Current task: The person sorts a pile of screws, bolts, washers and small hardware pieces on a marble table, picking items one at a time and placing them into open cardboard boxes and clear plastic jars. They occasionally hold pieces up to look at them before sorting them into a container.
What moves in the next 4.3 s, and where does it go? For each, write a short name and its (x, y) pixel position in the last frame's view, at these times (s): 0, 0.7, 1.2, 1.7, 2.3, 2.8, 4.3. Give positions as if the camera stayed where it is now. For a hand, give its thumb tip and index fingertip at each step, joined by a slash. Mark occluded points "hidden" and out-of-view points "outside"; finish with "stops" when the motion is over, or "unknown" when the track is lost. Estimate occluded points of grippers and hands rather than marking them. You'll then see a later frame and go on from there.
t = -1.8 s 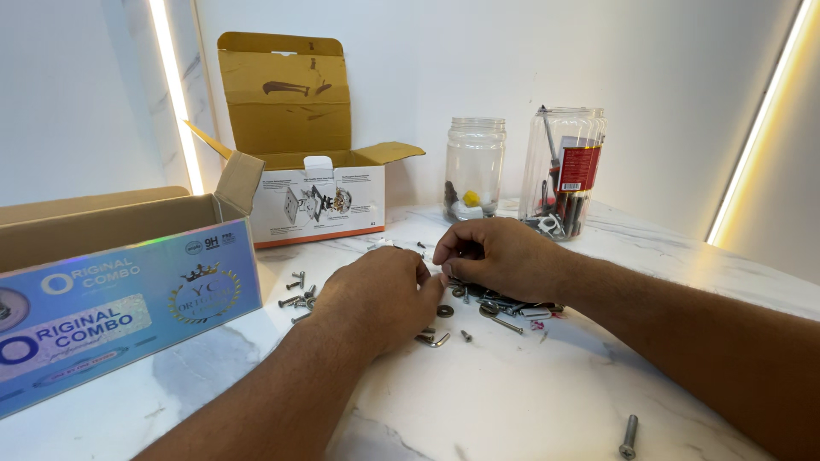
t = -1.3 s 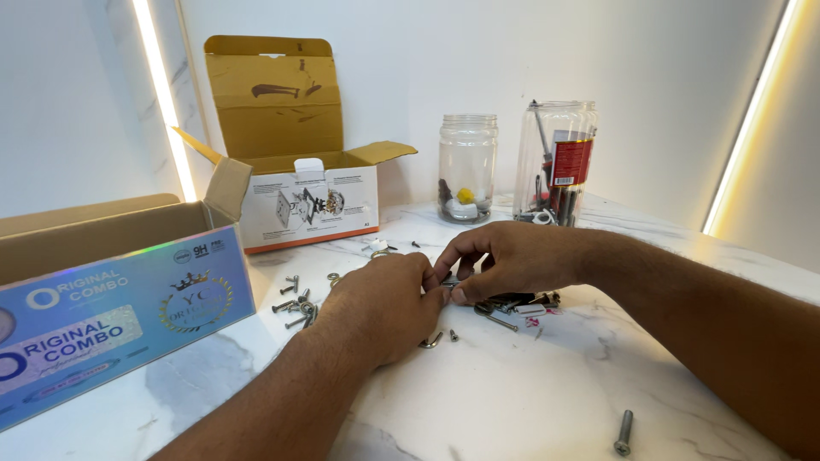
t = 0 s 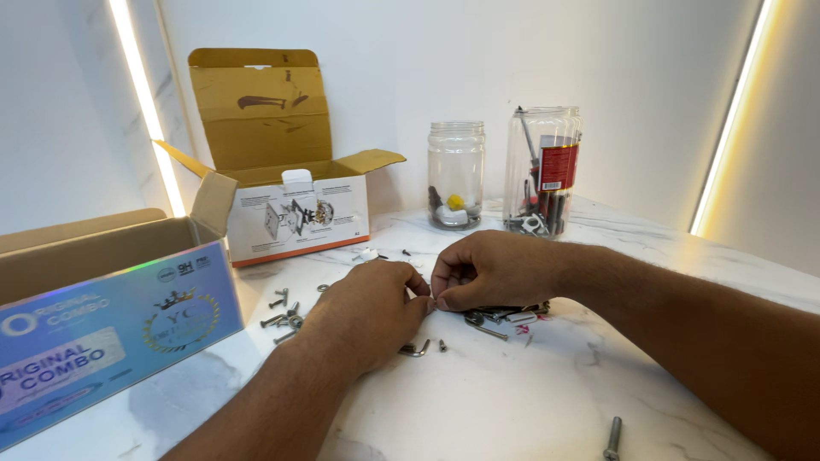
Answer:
small dark screw: (425, 286) (422, 262) (423, 264) (432, 274) (480, 273) hidden hidden
left hand: (427, 307)/(417, 303) (411, 267)/(400, 276) (417, 276)/(403, 285) (414, 295)/(404, 298) (416, 304)/(403, 299) (416, 306)/(403, 298) (413, 303)/(404, 309)
right hand: (446, 303)/(449, 303) (431, 261)/(423, 264) (437, 269)/(428, 268) (439, 270)/(429, 270) (477, 263)/(483, 270) (461, 234)/(452, 234) (433, 312)/(433, 309)

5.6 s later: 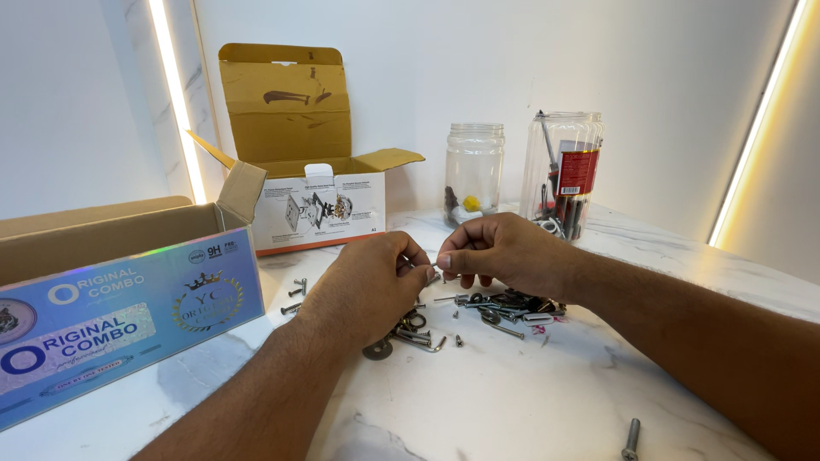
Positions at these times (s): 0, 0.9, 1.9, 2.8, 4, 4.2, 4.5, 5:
left hand: (431, 268)/(416, 275) (224, 201)/(196, 182) (406, 307)/(392, 310) (422, 286)/(403, 268) (403, 303)/(399, 282) (415, 285)/(414, 267) (415, 266)/(419, 244) (390, 232)/(390, 220)
right hand: (443, 259)/(447, 271) (434, 294)/(429, 291) (429, 306)/(433, 301) (443, 270)/(446, 274) (436, 303)/(427, 281) (429, 300)/(418, 273) (430, 262)/(424, 263) (440, 261)/(442, 260)

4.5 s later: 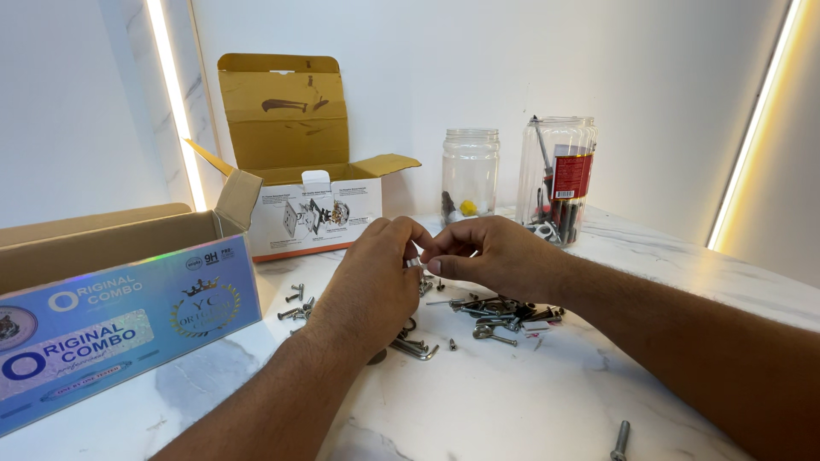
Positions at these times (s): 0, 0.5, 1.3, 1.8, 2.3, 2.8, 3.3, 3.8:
white plastic wall plug: hidden (393, 234) (420, 253) (480, 277) (357, 171) (325, 273) (325, 273) hidden
left hand: (418, 269)/(422, 247) (393, 236)/(393, 224) (414, 244)/(408, 235) (429, 292)/(394, 270) (440, 313)/(404, 282) (424, 309)/(411, 310) (424, 283)/(419, 273) (424, 245)/(408, 220)
right hand: (432, 265)/(427, 266) (443, 264)/(445, 263) (425, 261)/(433, 255) (487, 286)/(495, 281) (484, 168)/(465, 176) (453, 306)/(459, 298) (441, 291)/(448, 287) (435, 263)/(428, 256)

